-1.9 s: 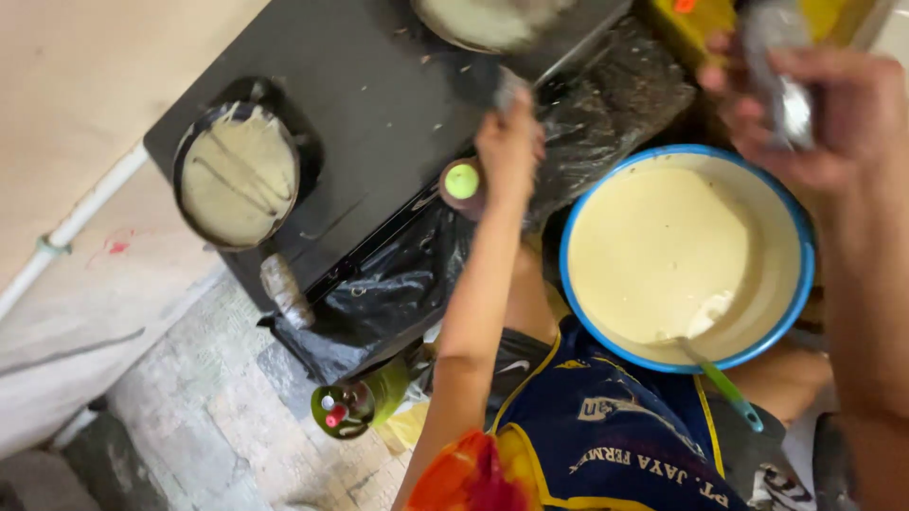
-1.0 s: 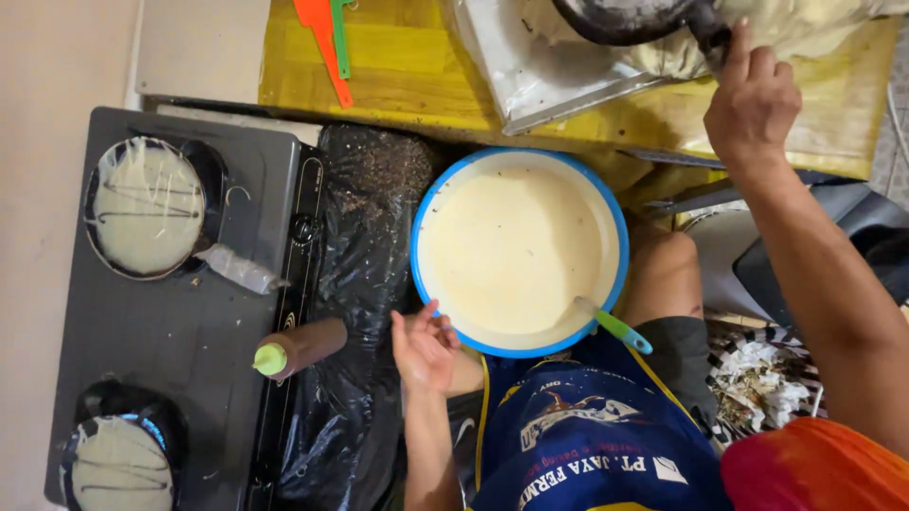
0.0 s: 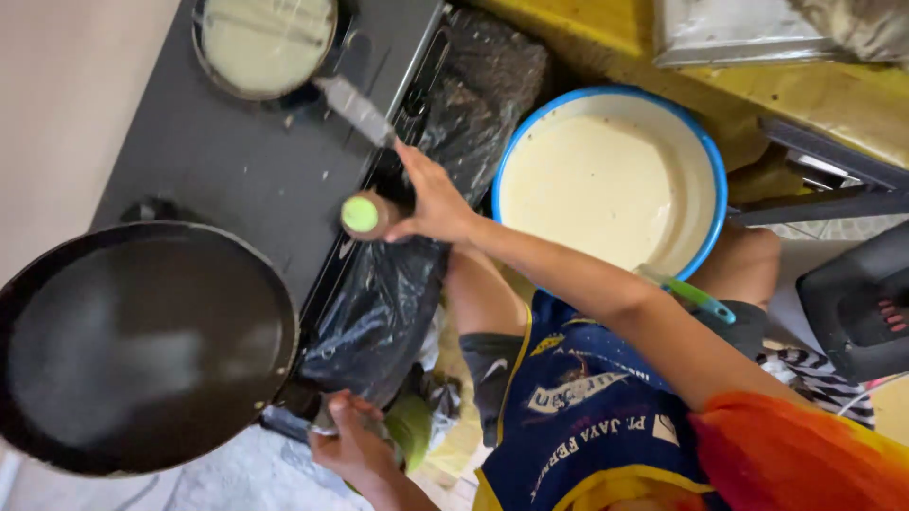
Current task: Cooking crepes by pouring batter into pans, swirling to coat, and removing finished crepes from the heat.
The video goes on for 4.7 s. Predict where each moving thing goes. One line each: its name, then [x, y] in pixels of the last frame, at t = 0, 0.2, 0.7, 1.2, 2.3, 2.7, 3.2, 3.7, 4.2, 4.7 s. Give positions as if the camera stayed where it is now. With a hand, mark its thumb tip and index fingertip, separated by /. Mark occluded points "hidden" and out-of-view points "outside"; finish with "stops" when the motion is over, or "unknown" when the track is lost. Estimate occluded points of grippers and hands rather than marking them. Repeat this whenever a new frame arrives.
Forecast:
black frying pan with foil-wrapped handle: [145, 348] [177, 338] [324, 263] [635, 238] [295, 285] [566, 221] [566, 195] [593, 188] [559, 174] [620, 171]
chocolate squeeze bottle with green cap: [372, 216] [378, 210] [514, 189] [693, 243] [485, 229] [405, 223] stops
ladle with green handle: [679, 290] [679, 290] [679, 290] [679, 290] [679, 290] [668, 268] [742, 225] [690, 216] [677, 181] [668, 220]
left hand: [344, 398]/[353, 399] [350, 395]/[355, 401] [431, 358]/[430, 375] [603, 327]/[592, 339] [448, 386]/[445, 394] [542, 322]/[518, 337] [511, 280]/[486, 281] [544, 258]/[540, 278] [541, 282]/[546, 294] [592, 262]/[589, 281]
right hand: [391, 243]/[400, 145] [377, 241]/[385, 169] [502, 201]/[510, 182] [680, 273]/[718, 227] [421, 260]/[432, 184] [696, 276]/[700, 275] [836, 260]/[821, 221] [780, 262]/[766, 219] [771, 215]/[745, 194] [764, 266]/[737, 240]

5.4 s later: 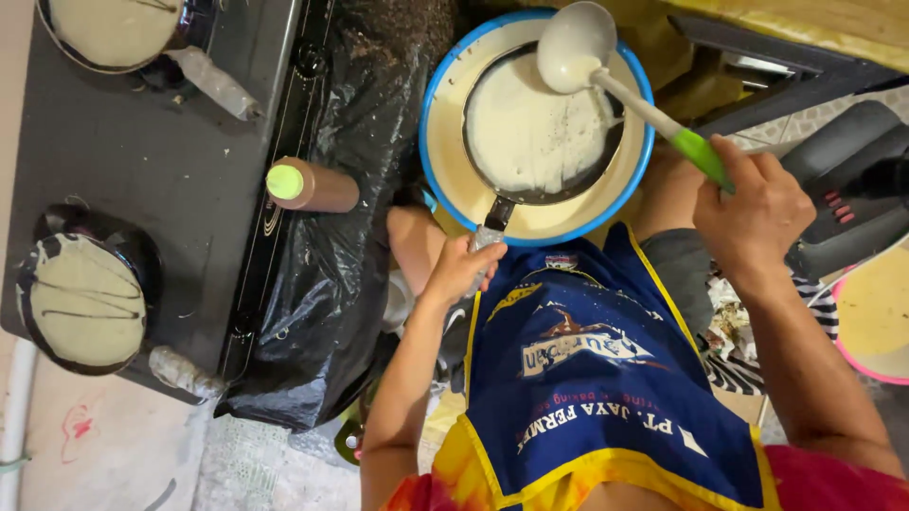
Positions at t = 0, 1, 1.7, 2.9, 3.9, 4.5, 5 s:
black frying pan with foil-wrapped handle: [544, 124] [533, 141] [490, 127] [95, 298] stops
black frying pan with foil-wrapped handle: [84, 302] [84, 302] [84, 302] outside outside [242, 136] outside
ladle with green handle: [639, 106] [588, 216] hidden [618, 220] stops
thin crepe with chocolate stripes: [87, 302] [87, 302] [87, 302] outside hidden hidden hidden
left hand: [503, 245]/[495, 255] [464, 237]/[462, 243] [422, 236]/[420, 241] [192, 388]/[176, 394] [496, 200]/[454, 177] [435, 257]/[414, 253] outside
right hand: [715, 178]/[714, 133] [614, 221]/[619, 210] [279, 342]/[282, 322] [689, 150]/[645, 125] [662, 18]/outside [470, 172]/[468, 191] unknown

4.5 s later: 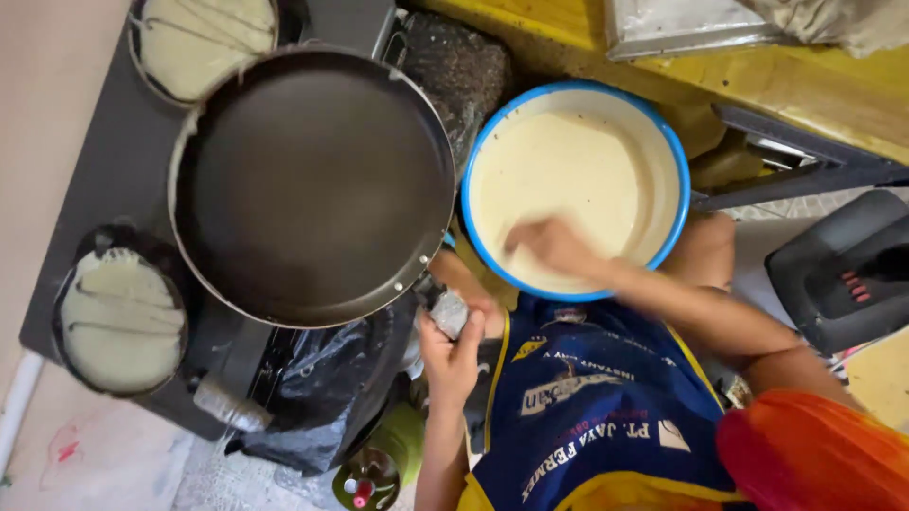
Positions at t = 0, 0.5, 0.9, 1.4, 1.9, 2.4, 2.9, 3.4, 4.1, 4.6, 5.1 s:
black frying pan with foil-wrapped handle: [313, 187] outside outside outside outside [5, 428] [347, 277] [565, 239] [249, 273] [439, 223] [528, 221]
chocolate squeeze bottle with green cap: [363, 237] [363, 237] [363, 237] [363, 237] [363, 237] [363, 237] [460, 220] [635, 283] [444, 195] [362, 209] [362, 209]
ladle with green handle: [652, 292] [652, 292] [652, 292] [652, 292] [652, 292] [652, 292] [652, 292] [652, 292] hidden hidden [671, 235]
left hand: [482, 318]/[460, 311] [640, 66]/[605, 53] outside outside outside [302, 422]/[291, 406] [421, 380]/[411, 383] [550, 329]/[541, 341] [399, 377]/[391, 372] [476, 365]/[458, 377] [496, 311]/[477, 318]

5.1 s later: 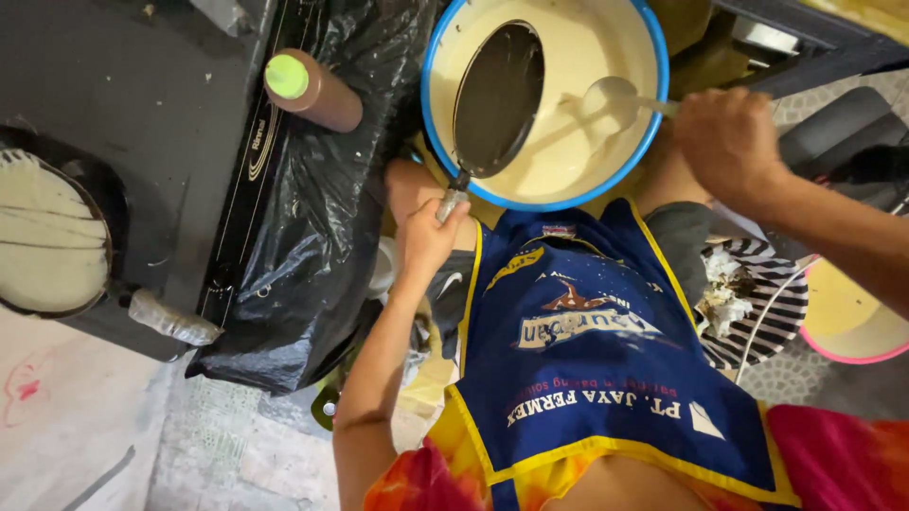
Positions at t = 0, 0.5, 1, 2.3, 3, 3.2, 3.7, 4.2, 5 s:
black frying pan with foil-wrapped handle: [498, 99] [505, 76] [472, 58] [583, 78] [519, 73] [555, 83] [528, 82] [513, 99] outside
ladle with green handle: [650, 105] [631, 102] [601, 31] [668, 64] [649, 118] [626, 152] [599, 173] [628, 186] [628, 186]
left hand: [466, 204]/[448, 216] [469, 165]/[465, 186] [448, 158]/[458, 180] [528, 198]/[517, 205] [459, 184]/[437, 183] [454, 197]/[443, 174] [457, 187]/[450, 177] [469, 194]/[466, 186] [370, 97]/[395, 119]
right hand: [705, 114]/[706, 128] [714, 133]/[713, 94] [692, 86]/[678, 42] [726, 139]/[736, 97] [705, 158]/[711, 137] [662, 176]/[678, 156] [629, 199]/[612, 177] [446, 72]/[466, 69] outside

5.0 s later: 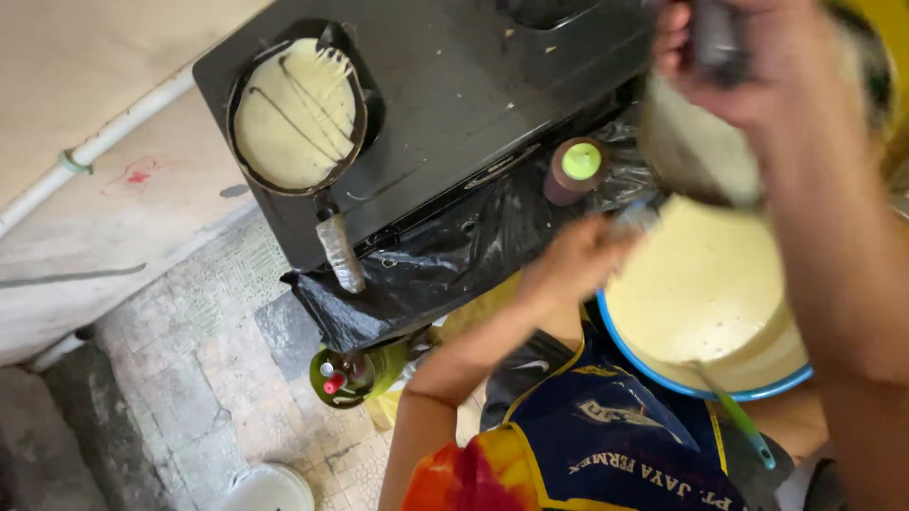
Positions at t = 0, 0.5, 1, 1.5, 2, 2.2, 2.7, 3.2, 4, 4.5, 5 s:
black frying pan with foil-wrapped handle: [717, 21] outside outside outside [737, 124] [456, 150] [497, 199] [763, 351] [472, 164] [596, 219] [715, 297]
black frying pan with foil-wrapped handle: [739, 121] outside outside stops
chocolate squeeze bottle with green cap: [575, 170] [575, 170] [575, 170] [575, 170] [575, 170] [575, 170] [666, 220] [820, 397] [647, 217] [601, 194] [558, 173]
ladle with green handle: [731, 409] [731, 409] [731, 409] [731, 409] [731, 409] [731, 409] [731, 409] [731, 409] hidden hidden [811, 374]
left hand: [640, 232]/[629, 249] [540, 56]/[542, 68] [533, 186]/[496, 214] [641, 325]/[612, 317] [729, 370]/[721, 331] [521, 334]/[510, 316] [489, 338]/[486, 353] [651, 398]/[625, 405] [492, 333]/[495, 339] [545, 364]/[537, 365] [600, 334]/[575, 330]
right hand: outside/[677, 1] outside outside outside [723, 325]/[652, 323] [596, 242]/[598, 240] [654, 216]/[692, 186] [785, 404]/[829, 401] [618, 236]/[666, 187] [649, 339]/[671, 312] [857, 424]/[848, 433]

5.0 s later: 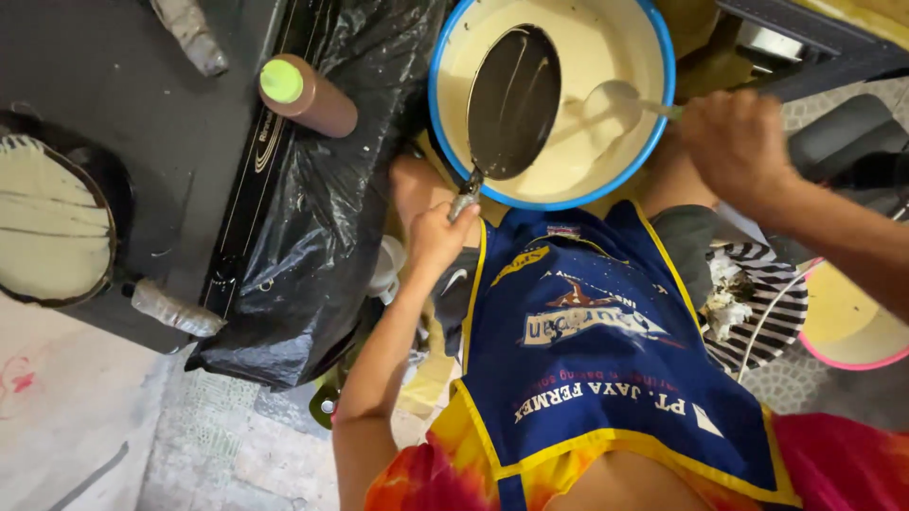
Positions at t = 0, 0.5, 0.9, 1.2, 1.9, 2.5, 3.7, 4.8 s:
black frying pan with foil-wrapped handle: [45, 223] [45, 223] [45, 223] [45, 223] [45, 223] [45, 223] [45, 223] outside
black frying pan with foil-wrapped handle: [514, 102] [508, 74] [465, 52] [496, 71] [568, 101] [597, 88] [538, 91] [229, 55]
ladle with green handle: [653, 108] [628, 101] [601, 44] [595, 44] [624, 79] [649, 77] [606, 175] hidden
left hand: [475, 208]/[459, 220] [468, 167]/[462, 196] [448, 153]/[451, 182] [481, 194]/[495, 211] [525, 175]/[512, 198] [533, 206]/[526, 222] [470, 198]/[472, 203] [273, 220]/[296, 227]
right hand: [712, 121]/[713, 134] [718, 135]/[722, 91] [700, 97]/[683, 59] [706, 96]/[680, 61] [695, 145]/[696, 100] [713, 148]/[720, 106] [640, 189]/[636, 179] [49, 312]/[57, 321]

